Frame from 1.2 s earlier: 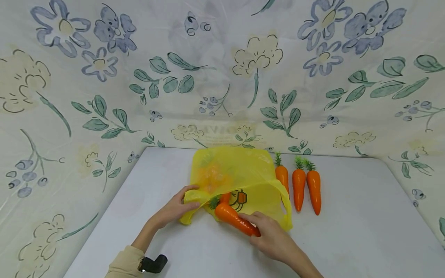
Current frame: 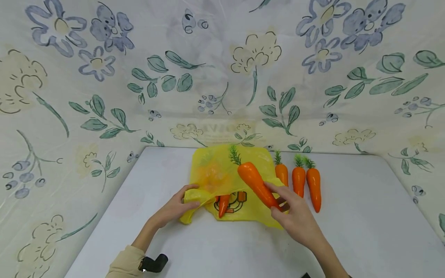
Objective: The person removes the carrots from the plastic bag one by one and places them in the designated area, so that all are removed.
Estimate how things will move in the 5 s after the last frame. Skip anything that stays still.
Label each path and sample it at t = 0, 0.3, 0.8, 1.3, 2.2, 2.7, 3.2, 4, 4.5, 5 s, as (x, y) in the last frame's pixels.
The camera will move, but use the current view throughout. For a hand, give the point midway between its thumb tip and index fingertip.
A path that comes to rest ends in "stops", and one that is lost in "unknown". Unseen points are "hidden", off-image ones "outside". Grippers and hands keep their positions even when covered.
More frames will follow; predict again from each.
orange carrot with green top: (257, 184) (271, 174) (291, 165) (313, 163) (336, 168) (336, 174) (334, 178) (330, 183) stops
right hand: (257, 195) (269, 187) (288, 179) (308, 175) (329, 178) (328, 184) (328, 188) (324, 192) (320, 194) (319, 193)

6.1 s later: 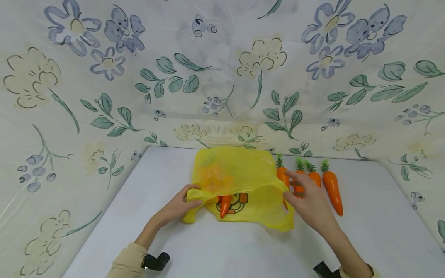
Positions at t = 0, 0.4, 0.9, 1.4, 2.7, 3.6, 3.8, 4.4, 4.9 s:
orange carrot with green top: (226, 201) (226, 201) (226, 201) (226, 201) (226, 196) (228, 192) (230, 193) (238, 198) (241, 207)
right hand: (272, 181) (244, 189) (229, 200) (224, 204) (216, 199) (223, 197) (223, 199) (230, 203) (231, 213)

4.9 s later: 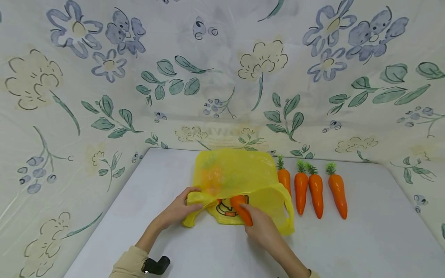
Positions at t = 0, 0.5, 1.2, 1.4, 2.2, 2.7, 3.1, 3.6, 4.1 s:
orange carrot with green top: (241, 209) (242, 218) (252, 215) (257, 212) (298, 184) (328, 178) (348, 180) (348, 190) (346, 192)
right hand: (232, 216) (232, 223) (243, 222) (247, 219) (291, 193) (318, 184) (336, 185) (339, 193) (335, 194)

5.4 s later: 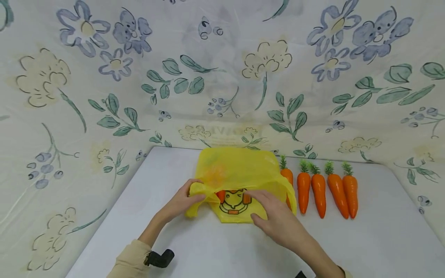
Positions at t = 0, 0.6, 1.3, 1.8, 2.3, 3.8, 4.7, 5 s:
orange carrot with green top: (218, 181) (218, 181) (218, 183) (220, 183) (221, 182) (236, 204) (245, 211) (247, 211)
right hand: (235, 203) (217, 206) (211, 187) unknown

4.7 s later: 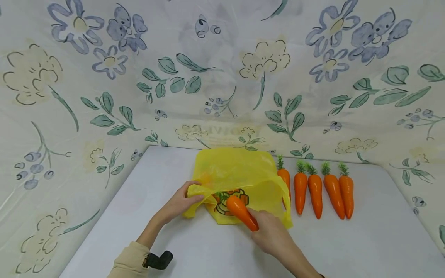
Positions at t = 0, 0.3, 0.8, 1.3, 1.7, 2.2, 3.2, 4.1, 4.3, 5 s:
orange carrot with green top: (241, 212) (244, 212) (247, 208) (257, 200) (268, 191) (291, 180) (347, 185) (367, 192) (364, 192) (357, 194)
right hand: (238, 221) (240, 221) (244, 218) (252, 207) (264, 200) (286, 190) (342, 194) (359, 202) (358, 202) (349, 204)

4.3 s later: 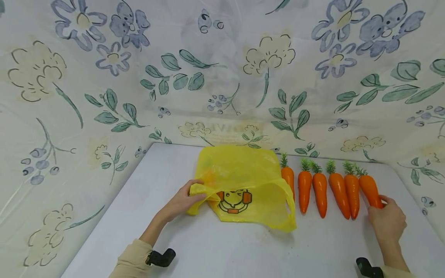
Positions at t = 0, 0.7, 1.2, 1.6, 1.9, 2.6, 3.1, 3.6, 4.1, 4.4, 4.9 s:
right hand: (364, 201) (355, 204) (355, 203) (354, 197) (345, 188) (315, 173) (288, 168) (260, 173) (226, 196) (218, 205) (218, 199)

